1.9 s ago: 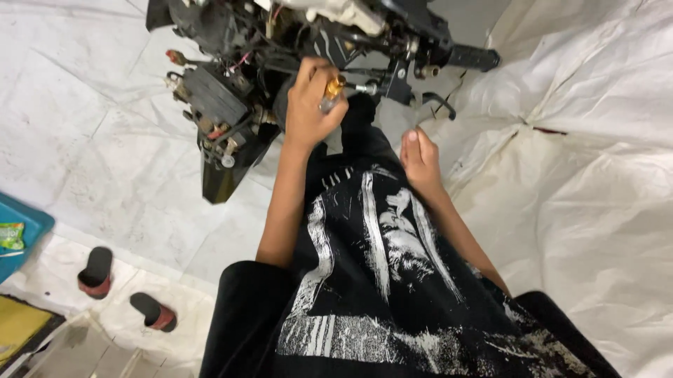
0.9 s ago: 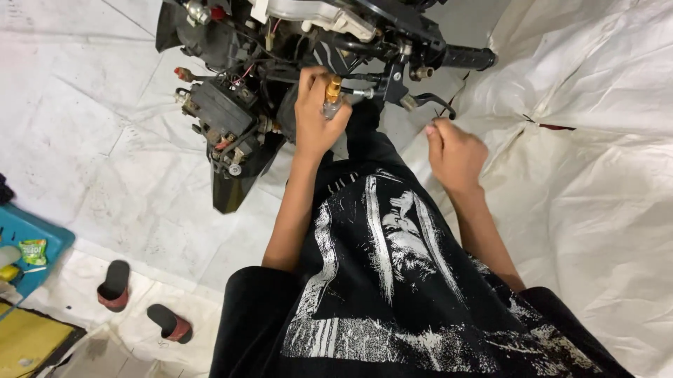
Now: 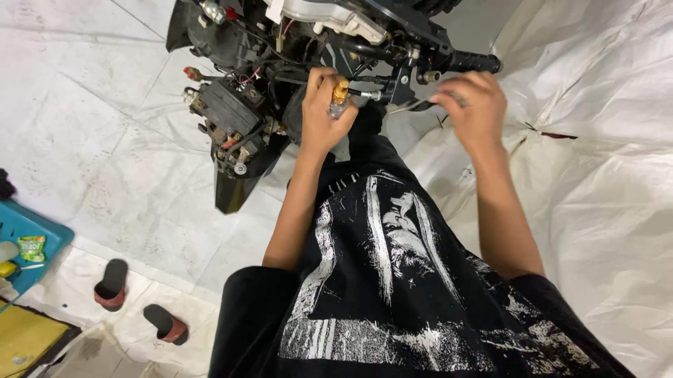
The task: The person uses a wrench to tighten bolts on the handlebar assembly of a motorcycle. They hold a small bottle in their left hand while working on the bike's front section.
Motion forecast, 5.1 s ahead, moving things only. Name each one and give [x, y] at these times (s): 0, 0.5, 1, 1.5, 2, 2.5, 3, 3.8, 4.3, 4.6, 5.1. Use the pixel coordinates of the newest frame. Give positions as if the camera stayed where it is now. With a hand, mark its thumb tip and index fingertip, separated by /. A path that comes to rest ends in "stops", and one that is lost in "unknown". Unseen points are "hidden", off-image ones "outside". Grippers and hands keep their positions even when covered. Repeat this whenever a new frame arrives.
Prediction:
silver metal wrench: [426, 102] [436, 101] [435, 100] [424, 100] [428, 104] [440, 100] [434, 101] [434, 99] [436, 94] [418, 99] [428, 105]
right hand: [427, 96]/[438, 88] [438, 95]/[448, 83] [438, 94]/[448, 85] [427, 94]/[437, 85] [430, 104]/[441, 98] [442, 96]/[456, 84] [436, 95]/[449, 85] [439, 93]/[451, 83] [440, 88]/[454, 81] [420, 97]/[434, 91] [434, 101]/[445, 93]

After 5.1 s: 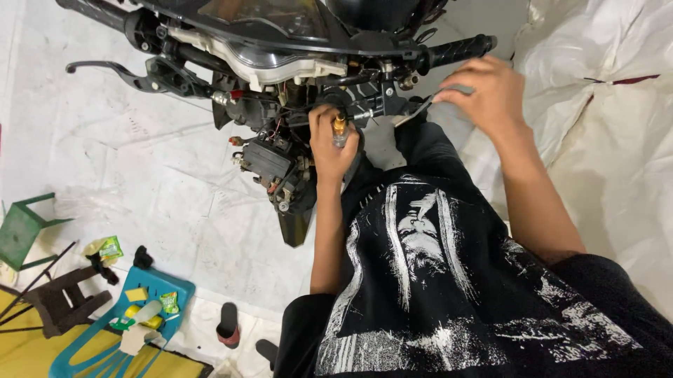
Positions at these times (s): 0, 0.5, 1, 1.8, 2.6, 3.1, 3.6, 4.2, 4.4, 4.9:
small clear bottle with gold cap: [340, 130] [340, 131] [385, 106] hidden hidden hidden hidden [414, 100] [416, 102] [419, 102]
silver metal wrench: [429, 103] [409, 101] outside [453, 10] [452, 17] [450, 21] [422, 20] [403, 18] [399, 18] [402, 41]
left hand: [353, 128]/[339, 112] [350, 125]/[343, 110] [397, 100]/[396, 109] [387, 74]/[398, 91] [381, 73]/[404, 89] [406, 64]/[425, 88] [416, 72]/[421, 91] [423, 80]/[418, 80] stops
right hand: [434, 97]/[444, 86] [406, 99]/[420, 94] outside [458, 7]/[470, 4] [458, 14]/[469, 15] [456, 18]/[466, 16] [427, 6]/[425, 8] outside outside [387, 20]/[403, 16]

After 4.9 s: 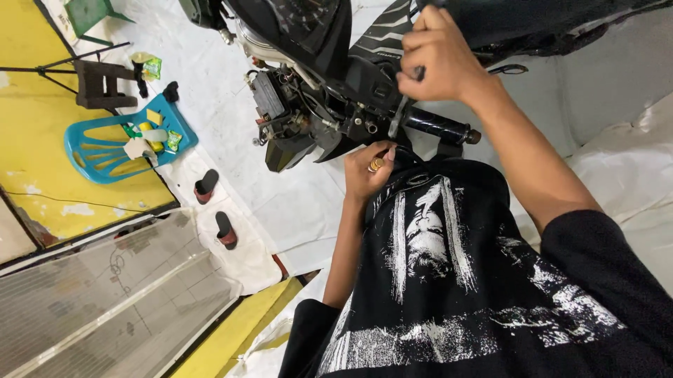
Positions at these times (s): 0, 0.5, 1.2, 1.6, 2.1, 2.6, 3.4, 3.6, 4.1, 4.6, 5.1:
small clear bottle with gold cap: [375, 165] [374, 166] [377, 167] [379, 168] [379, 170] [376, 171] [377, 174] stops
silver metal wrench: [405, 102] [416, 90] [416, 87] [413, 85] [417, 85] [408, 93] [402, 102] [410, 92] [418, 89] [409, 97] [409, 103]
left hand: [390, 155]/[392, 147] [389, 157]/[392, 147] [390, 158]/[393, 146] [392, 158]/[394, 148] [392, 161]/[394, 150] [388, 162]/[391, 151] [388, 168]/[391, 152] stops
right hand: [405, 73]/[421, 80] [410, 63]/[433, 70] [411, 61]/[431, 70] [407, 58]/[425, 66] [409, 53]/[429, 66] [401, 63]/[420, 74] [391, 75]/[415, 81] [405, 64]/[420, 67] [408, 69]/[432, 73] [394, 76]/[416, 77] [398, 82]/[417, 85]

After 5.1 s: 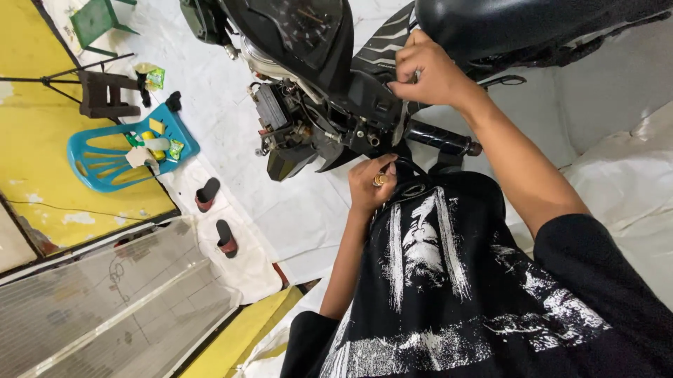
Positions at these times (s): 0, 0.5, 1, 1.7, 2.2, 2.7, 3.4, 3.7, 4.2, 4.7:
silver metal wrench: [405, 107] [412, 92] [411, 95] [413, 98] [410, 98] [409, 103] [408, 96] [410, 92] [416, 86] [407, 104]
right hand: [394, 87]/[412, 90] [401, 70]/[424, 74] [403, 72]/[422, 76] [405, 72]/[422, 78] [402, 75]/[421, 80] [398, 81]/[421, 88] [399, 71]/[418, 80] [400, 64]/[419, 74] [413, 57]/[429, 70] [398, 81]/[419, 85]

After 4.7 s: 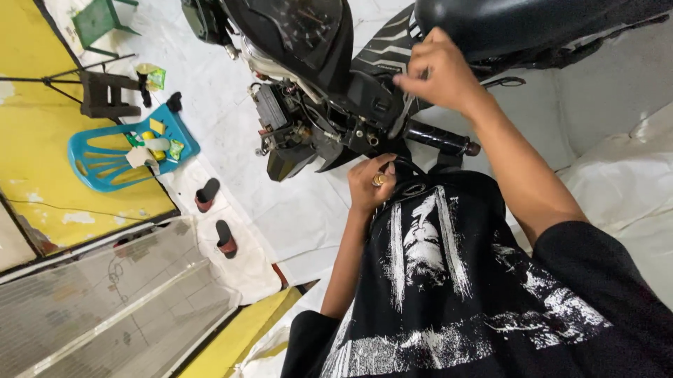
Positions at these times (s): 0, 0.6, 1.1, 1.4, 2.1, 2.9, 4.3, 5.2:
silver metal wrench: [407, 105] [412, 107] [413, 112] [415, 101] [419, 85] [417, 95] [412, 100] hidden
right hand: [399, 82]/[419, 86] [405, 74]/[426, 81] [405, 87]/[427, 89] [407, 77]/[429, 81] [411, 62]/[431, 67] [408, 72]/[431, 77] [398, 82]/[422, 89] [409, 113]/[399, 104]

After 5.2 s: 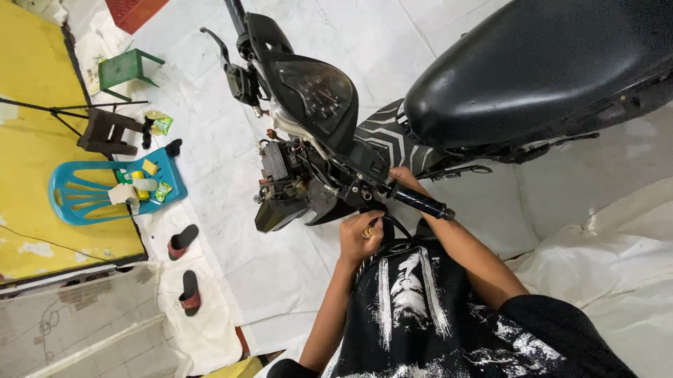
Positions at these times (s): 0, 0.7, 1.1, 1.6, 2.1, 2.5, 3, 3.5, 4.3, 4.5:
small clear bottle with gold cap: [369, 232] [367, 228] [366, 229] [366, 229] [364, 228] [359, 221] [353, 244] [323, 234] [325, 199] [327, 210]
silver metal wrench: hidden hidden hidden hidden hidden hidden hidden [444, 247] [370, 222] [369, 227]
left hand: [380, 223]/[384, 216] [378, 218]/[381, 210] [377, 220]/[381, 212] [376, 219]/[382, 212] [377, 219]/[381, 213] [370, 212]/[375, 205] [341, 208]/[359, 228] [328, 204]/[333, 226] [326, 205]/[319, 215] [328, 211]/[321, 223]
right hand: [395, 179]/[387, 170] [381, 193]/[380, 195] [382, 184]/[390, 189] [398, 184]/[398, 181] [376, 190]/[382, 198] [388, 178]/[388, 194] [396, 190]/[394, 202] [448, 233]/[437, 244] [364, 240]/[358, 237] [365, 238]/[359, 236]

